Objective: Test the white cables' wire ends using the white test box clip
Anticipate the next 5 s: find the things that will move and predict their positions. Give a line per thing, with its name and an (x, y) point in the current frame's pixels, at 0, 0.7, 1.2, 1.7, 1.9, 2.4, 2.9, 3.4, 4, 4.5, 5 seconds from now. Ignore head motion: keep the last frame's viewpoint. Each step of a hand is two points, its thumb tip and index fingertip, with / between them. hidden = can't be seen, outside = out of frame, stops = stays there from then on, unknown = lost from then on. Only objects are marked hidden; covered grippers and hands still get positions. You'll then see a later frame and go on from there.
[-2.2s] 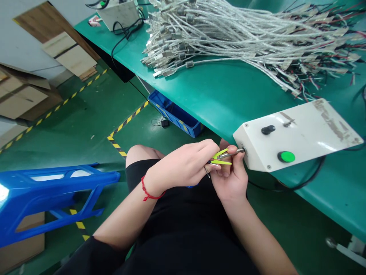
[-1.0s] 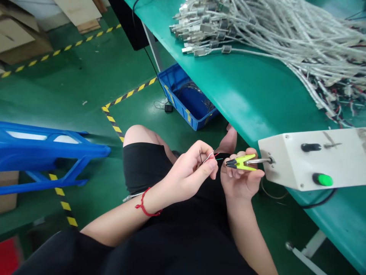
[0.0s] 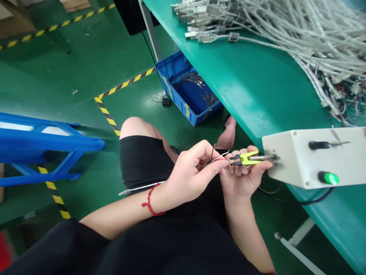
white cable with exposed wire ends: (210, 161) (211, 162) (211, 160) (211, 162) (209, 162) (205, 164) (203, 165) (207, 164) (208, 161) (206, 162) (209, 160)
left hand: (232, 165)/(217, 167) (230, 165)/(220, 168) (230, 162)/(219, 167) (229, 163)/(219, 168) (228, 163)/(218, 168) (222, 166)/(219, 168) (222, 164)/(213, 167) (228, 166)/(213, 171) (235, 164)/(216, 165) stops
right hand: (272, 160)/(250, 155) (302, 204)/(330, 197) (313, 196)/(330, 180) (310, 196)/(330, 180) (310, 196)/(330, 179) (306, 198)/(340, 184) (309, 196)/(343, 184) (307, 196)/(341, 184) (308, 194)/(336, 181) (270, 174)/(247, 162) (268, 162)/(252, 150)

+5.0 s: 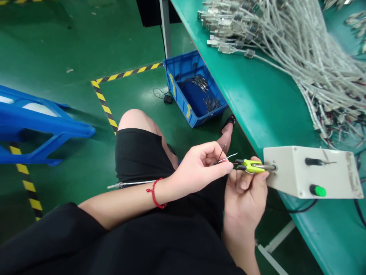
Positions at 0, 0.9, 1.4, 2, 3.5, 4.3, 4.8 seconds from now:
left hand: (244, 170)/(223, 167) (244, 172)/(227, 168) (243, 170)/(226, 168) (240, 170)/(222, 169) (247, 173)/(228, 172) (241, 167)/(226, 168) (232, 167)/(220, 168)
right hand: (267, 171)/(254, 159) (305, 206)/(316, 188) unknown

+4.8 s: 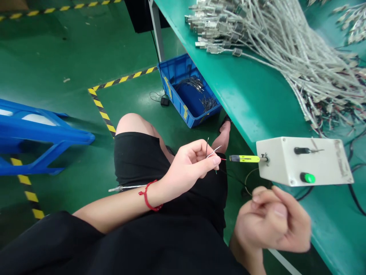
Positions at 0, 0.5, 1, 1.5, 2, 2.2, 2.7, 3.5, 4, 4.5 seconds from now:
white cable with exposed wire ends: (206, 157) (212, 174) (213, 177) (216, 173) (214, 174) (210, 172) (209, 172) (205, 160) (208, 159) (212, 159)
left hand: (224, 161)/(213, 163) (237, 190)/(222, 177) (238, 195)/(220, 180) (232, 183)/(220, 178) (233, 188)/(219, 179) (227, 179)/(217, 178) (220, 178)/(218, 179) (226, 164)/(216, 163) (228, 162)/(216, 163) (229, 162)/(220, 165)
right hand: (274, 200)/(280, 191) (240, 176)/(234, 169) (226, 173)/(227, 170) (226, 174)/(229, 170) (229, 175)/(230, 173) (226, 174)/(230, 169) (225, 174)/(230, 170) (232, 168)/(224, 168) (254, 161)/(235, 149) (253, 161)/(237, 148)

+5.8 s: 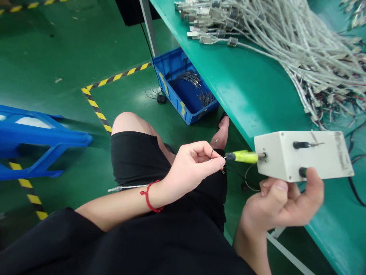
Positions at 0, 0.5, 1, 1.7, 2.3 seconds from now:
white cable with exposed wire ends: (210, 158) (208, 157) (202, 158) (211, 171) (214, 176)
left hand: (234, 165)/(220, 166) (229, 163)/(219, 162) (224, 164)/(213, 163) (234, 181)/(219, 178) (226, 180)/(216, 184)
right hand: (275, 182)/(312, 171) (275, 180)/(312, 170) (276, 192)/(317, 185) (220, 177)/(224, 173) (226, 180)/(226, 185)

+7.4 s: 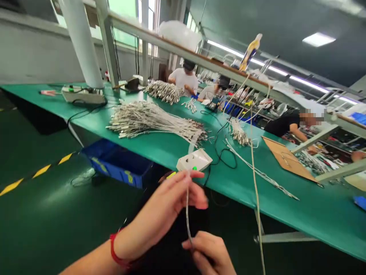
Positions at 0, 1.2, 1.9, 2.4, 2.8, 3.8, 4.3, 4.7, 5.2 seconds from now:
white cable with exposed wire ends: (188, 214) hidden (168, 192) (161, 190) (152, 187) stops
right hand: (188, 257)/(179, 248) (126, 215)/(118, 210) (174, 194)/(172, 192) (168, 187)/(171, 186) (175, 177)/(170, 181) (174, 174)/(170, 171) stops

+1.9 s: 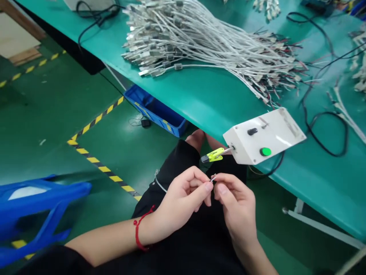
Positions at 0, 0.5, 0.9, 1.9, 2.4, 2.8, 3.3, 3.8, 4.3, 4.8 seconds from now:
white cable with exposed wire ends: (209, 182) (199, 177) (186, 168) (186, 164) (185, 167) (185, 167) (185, 169) (188, 168) (188, 167) (190, 165)
left hand: (215, 182)/(209, 189) (212, 177)/(205, 178) (196, 166)/(194, 168) (195, 163)/(193, 166) (195, 164)/(189, 171) (195, 166)/(189, 171) (194, 168)/(187, 174) (198, 166)/(191, 173) (199, 165)/(194, 170) (199, 164)/(194, 171)
right hand: (218, 186)/(215, 180) (211, 175)/(216, 174) (224, 160)/(214, 163) (225, 157)/(215, 146) (224, 157)/(217, 147) (223, 156)/(217, 148) (223, 156)/(216, 149) (224, 156)/(215, 149) (225, 157)/(211, 148) (253, 167)/(271, 153)

